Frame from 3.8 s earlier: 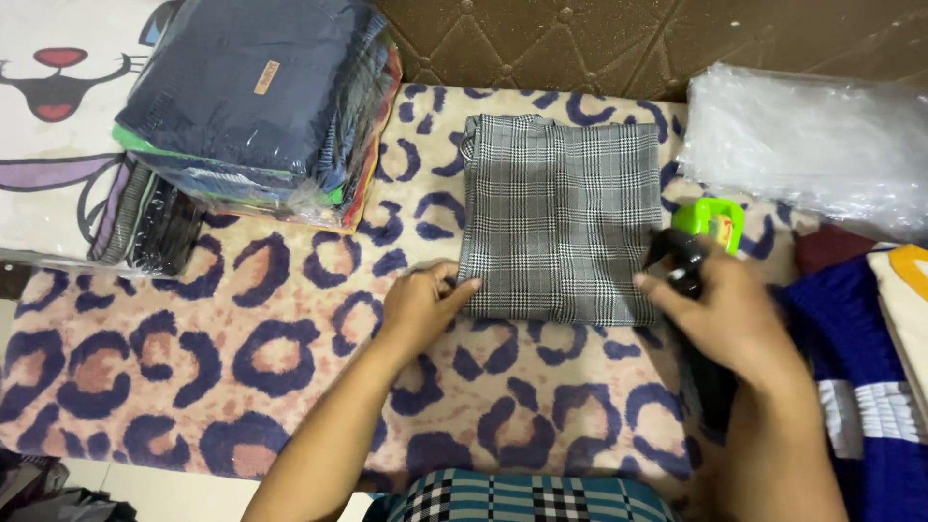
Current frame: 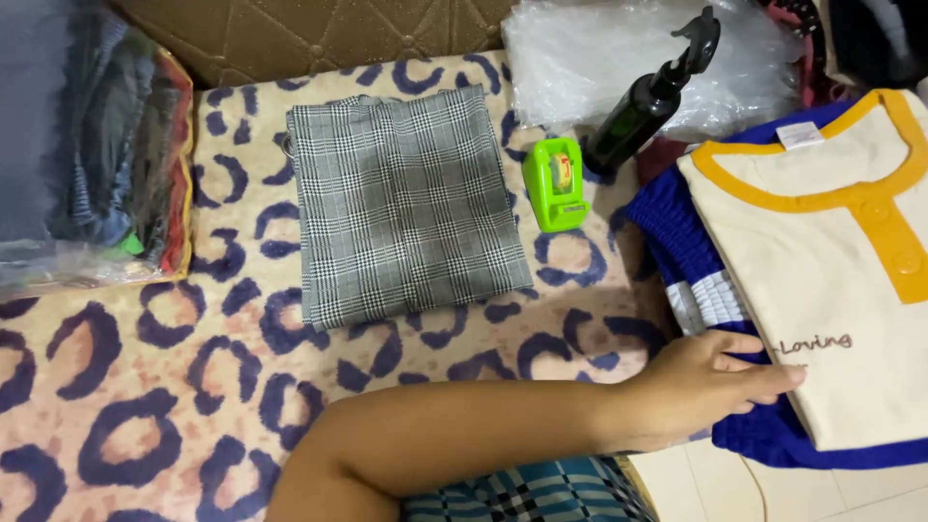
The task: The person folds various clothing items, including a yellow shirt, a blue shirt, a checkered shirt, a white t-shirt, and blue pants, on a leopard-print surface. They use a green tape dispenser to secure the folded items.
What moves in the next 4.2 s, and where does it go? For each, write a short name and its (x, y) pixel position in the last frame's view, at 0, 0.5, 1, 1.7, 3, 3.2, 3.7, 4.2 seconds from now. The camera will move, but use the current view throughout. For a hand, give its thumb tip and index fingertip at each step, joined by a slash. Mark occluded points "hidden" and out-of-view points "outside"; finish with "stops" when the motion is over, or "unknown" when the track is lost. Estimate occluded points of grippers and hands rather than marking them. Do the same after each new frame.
black spray bottle: (638, 117) (638, 117) (638, 117) (638, 117) (638, 117) (634, 120) (638, 126) (519, 226)
cream shirt with yellow collar: (826, 276) (852, 226) (534, 89) (411, 196) (418, 202) stops
left hand: (787, 381)/(765, 364) (845, 275)/(838, 297) (306, 36)/(381, 60) (358, 221)/(347, 170) (488, 296)/(478, 226) (497, 318)/(500, 253) (487, 320)/(492, 258) (250, 208)/(262, 184)

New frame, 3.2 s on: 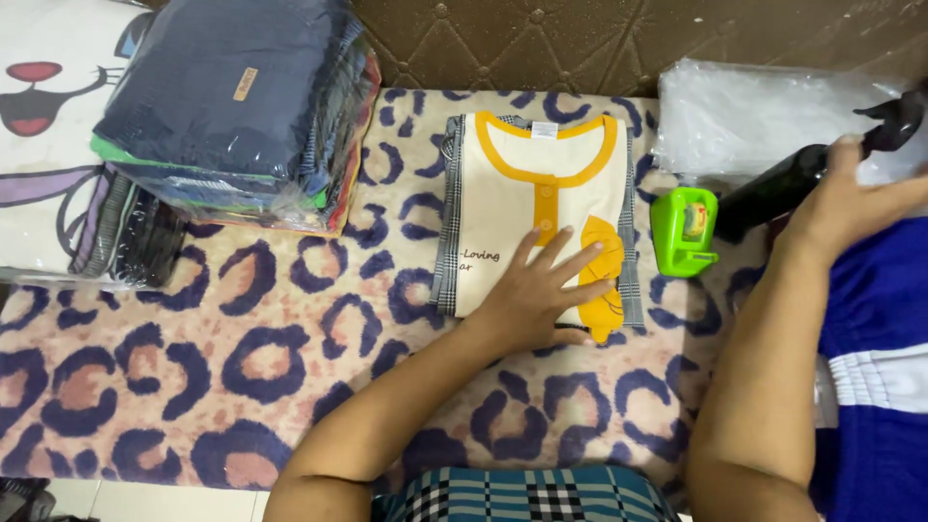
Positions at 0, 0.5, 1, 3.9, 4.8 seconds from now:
black spray bottle: (786, 184) (814, 189) (650, 261) hidden (774, 179)
blue pants with white stripe: (874, 370) (874, 370) (874, 370) (769, 312) (521, 268)
left hand: (593, 345)/(612, 283) (583, 345)/(601, 287) (401, 192)/(410, 174) (727, 354)/(726, 183) (396, 355)/(426, 349)
right hand: (849, 142)/outside (849, 151)/(896, 127) (629, 280)/(625, 242) (789, 283)/(855, 221) (661, 372)/(631, 341)

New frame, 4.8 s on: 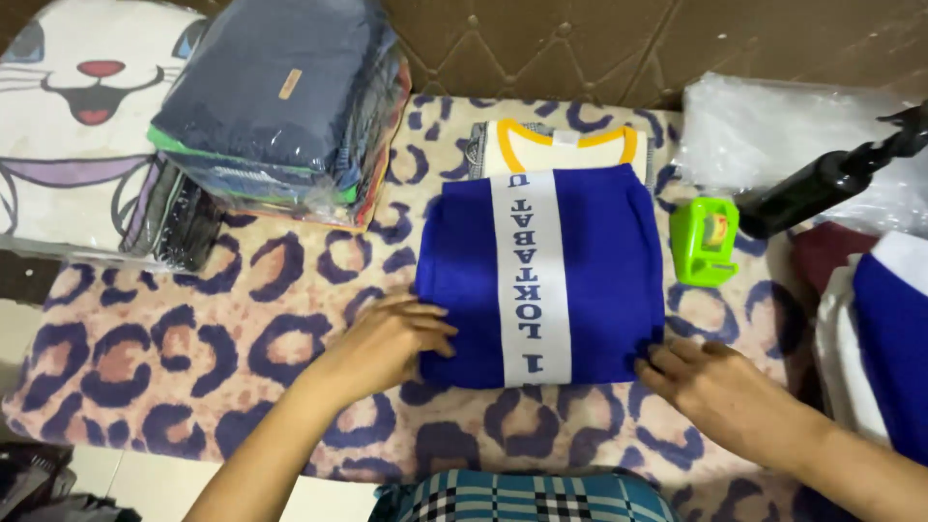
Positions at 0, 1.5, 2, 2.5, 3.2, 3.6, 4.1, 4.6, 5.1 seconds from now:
blue pants with white stripe: (539, 278) (545, 356) (549, 357) (551, 350) (539, 331) (542, 342) (546, 363) (545, 288) (545, 261)
left hand: (414, 355)/(444, 351) outside (537, 445)/(536, 372) (538, 413)/(566, 351) (479, 411)/(459, 338) outside/(492, 455) outside (464, 267)/(514, 322) (457, 263)/(458, 262)

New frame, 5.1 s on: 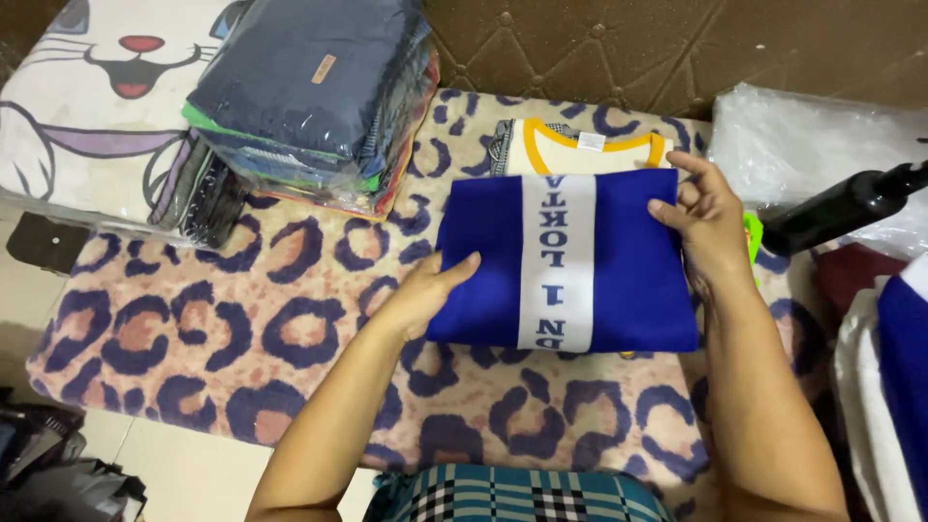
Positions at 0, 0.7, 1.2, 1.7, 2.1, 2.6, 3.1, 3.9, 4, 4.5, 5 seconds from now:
black spray bottle: (835, 207) (835, 207) (835, 207) (835, 207) (835, 207) (835, 207) (835, 207) (835, 207) (835, 207) (836, 218) (828, 302)
blue pants with white stripe: (563, 262) (562, 269) (567, 263) (445, 328) (449, 354) (598, 229) (595, 217) stops
left hand: (473, 259)/(474, 258) (546, 299)/(541, 237) (506, 231)/(521, 246) (393, 251)/(418, 272) (445, 332)/(445, 297) (525, 206)/(496, 199) (548, 214)/(499, 156) (592, 251)/(555, 181) (591, 249)/(542, 182) (571, 255)/(562, 193) (510, 201)/(489, 166)
right hand: (654, 209)/(676, 161) (642, 250)/(662, 229) (659, 245)/(656, 207) (409, 456)/(403, 445) (609, 323)/(611, 272) (669, 203)/(654, 197) (635, 219)/(672, 176) (577, 240)/(608, 190) (587, 242)/(624, 185) (862, 185)/outside (797, 268)/(833, 209)

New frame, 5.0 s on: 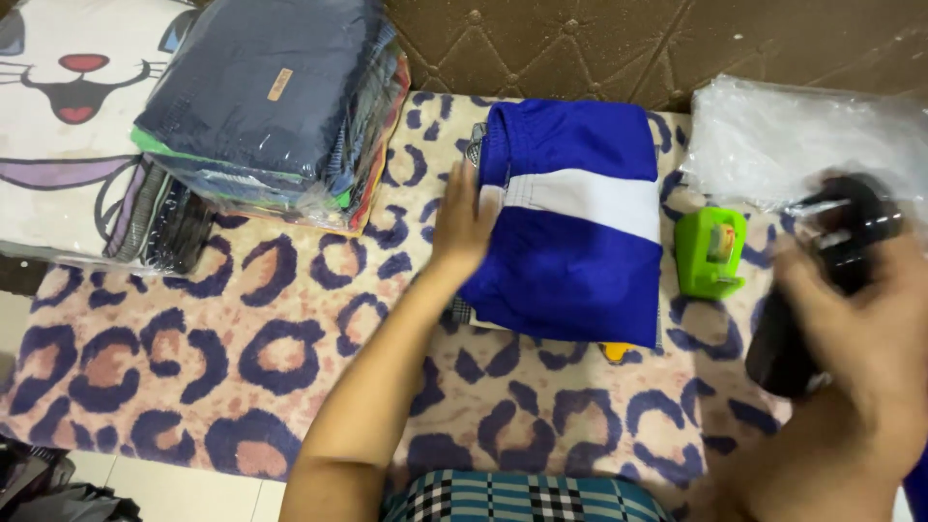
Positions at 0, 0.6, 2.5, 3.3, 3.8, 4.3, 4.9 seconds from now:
black spray bottle: (815, 290) (732, 316) (851, 216) stops
blue V-neck shirt with white collar: (918, 479) (918, 479) outside outside (587, 202) (576, 213) (585, 215)
left hand: (490, 198)/(467, 163) (421, 168)/(431, 151) outside (847, 302)/(860, 278) (507, 250)/(516, 240) (519, 141)/(481, 107) (506, 151)/(466, 105)
right hand: (782, 256)/(817, 195) (721, 265)/(754, 250) unknown

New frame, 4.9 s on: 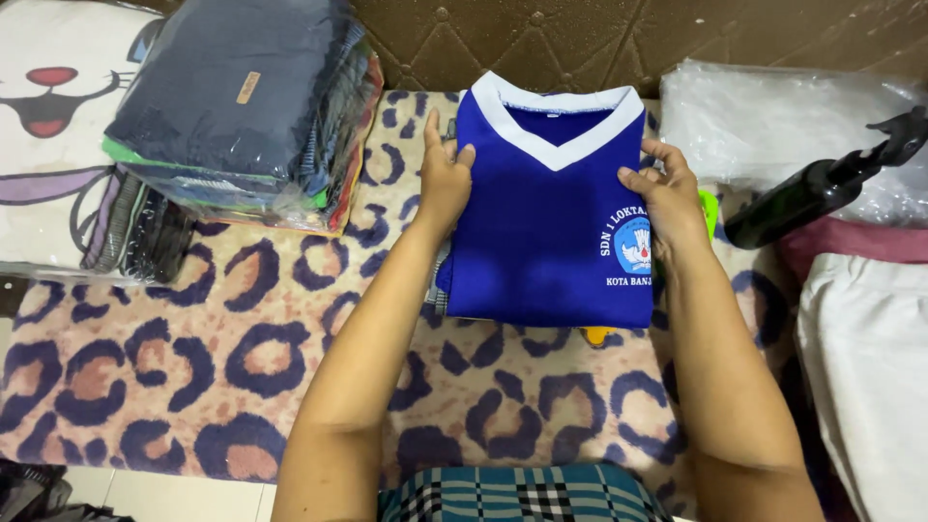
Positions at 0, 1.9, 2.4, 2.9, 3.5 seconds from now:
black spray bottle: (799, 199) hidden (824, 212) (824, 190) (741, 270)
left hand: (471, 152)/(430, 109) (417, 140)/(430, 118) (388, 156)/(416, 136) stops

